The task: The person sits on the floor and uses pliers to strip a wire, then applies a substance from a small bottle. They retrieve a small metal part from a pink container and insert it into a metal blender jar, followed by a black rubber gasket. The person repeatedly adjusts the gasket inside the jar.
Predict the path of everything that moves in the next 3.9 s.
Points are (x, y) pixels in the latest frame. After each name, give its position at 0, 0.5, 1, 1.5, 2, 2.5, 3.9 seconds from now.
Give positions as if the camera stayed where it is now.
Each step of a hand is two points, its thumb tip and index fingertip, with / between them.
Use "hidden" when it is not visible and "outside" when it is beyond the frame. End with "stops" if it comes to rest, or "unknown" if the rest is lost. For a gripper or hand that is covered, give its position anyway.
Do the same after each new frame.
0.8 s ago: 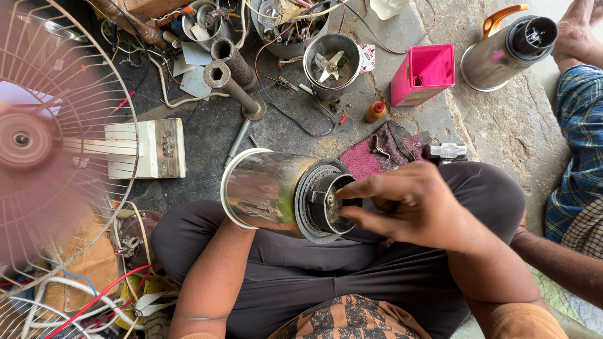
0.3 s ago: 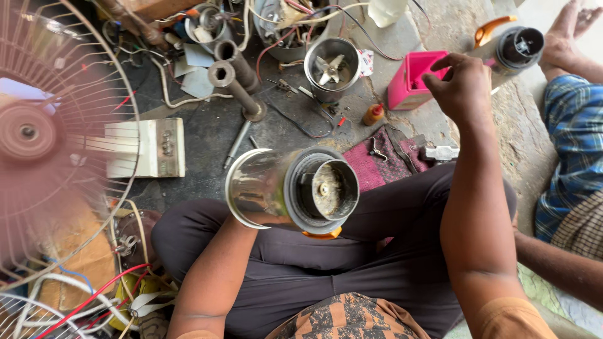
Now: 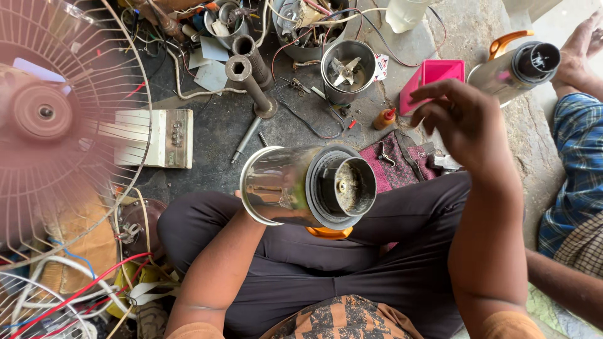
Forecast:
steel blender jar with black base and orange handle: (306, 187) (304, 189) (301, 193) (299, 194) (298, 194) (299, 197) (299, 199)
left hand: (287, 175)/(305, 178) (289, 177)/(306, 179) (264, 164)/(277, 160) (265, 164)/(278, 160) (265, 164)/(278, 160) (266, 165)/(279, 161) (273, 166)/(281, 166)
right hand: (429, 112)/(419, 100) (358, 189)/(368, 191) (355, 204)/(366, 184) (356, 206)/(363, 180) (355, 204)/(357, 176) (362, 208)/(376, 196) (361, 208)/(367, 196)

